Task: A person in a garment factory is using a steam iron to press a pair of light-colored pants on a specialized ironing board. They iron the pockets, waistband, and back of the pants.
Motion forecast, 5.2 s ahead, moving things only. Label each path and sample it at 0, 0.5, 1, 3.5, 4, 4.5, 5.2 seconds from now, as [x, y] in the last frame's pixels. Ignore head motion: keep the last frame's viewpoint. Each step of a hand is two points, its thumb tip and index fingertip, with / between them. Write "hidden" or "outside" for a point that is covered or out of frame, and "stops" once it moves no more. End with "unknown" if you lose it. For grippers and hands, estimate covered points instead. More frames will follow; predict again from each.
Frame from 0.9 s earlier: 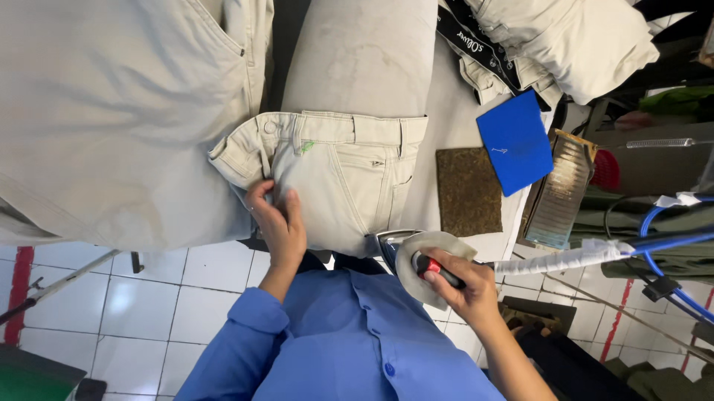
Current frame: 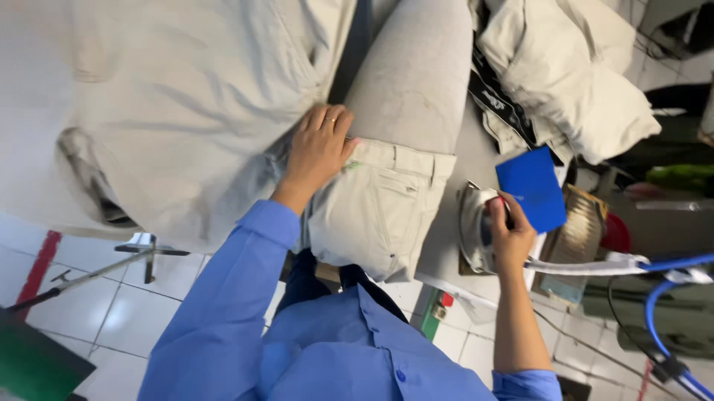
steam iron with black and red handle: [482, 228] [500, 223] stops
beige pants with green tag: [368, 208] [309, 282] [181, 306] [95, 32] stops
left hand: [364, 148]/[350, 136] [280, 315]/[265, 315] outside unknown
right hand: [498, 209]/[504, 200] [307, 302]/[306, 286] outside [342, 218]/[333, 196] [344, 223]/[336, 201] [389, 218]/[383, 204] [492, 121]/[505, 106]

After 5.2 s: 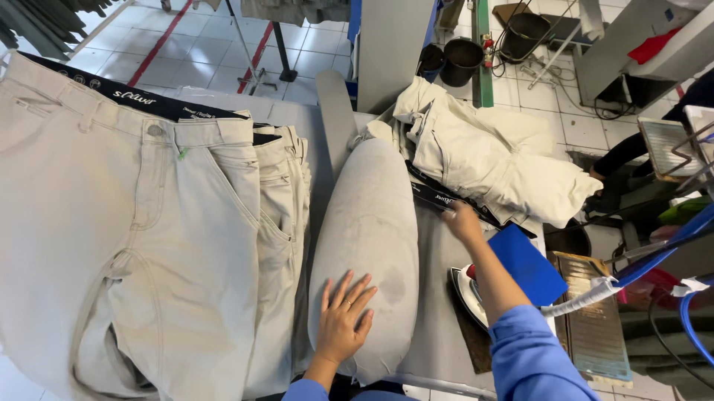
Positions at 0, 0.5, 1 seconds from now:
right hand: [442, 216]/[450, 202] [377, 292]/[367, 277] [378, 294]/[368, 280]

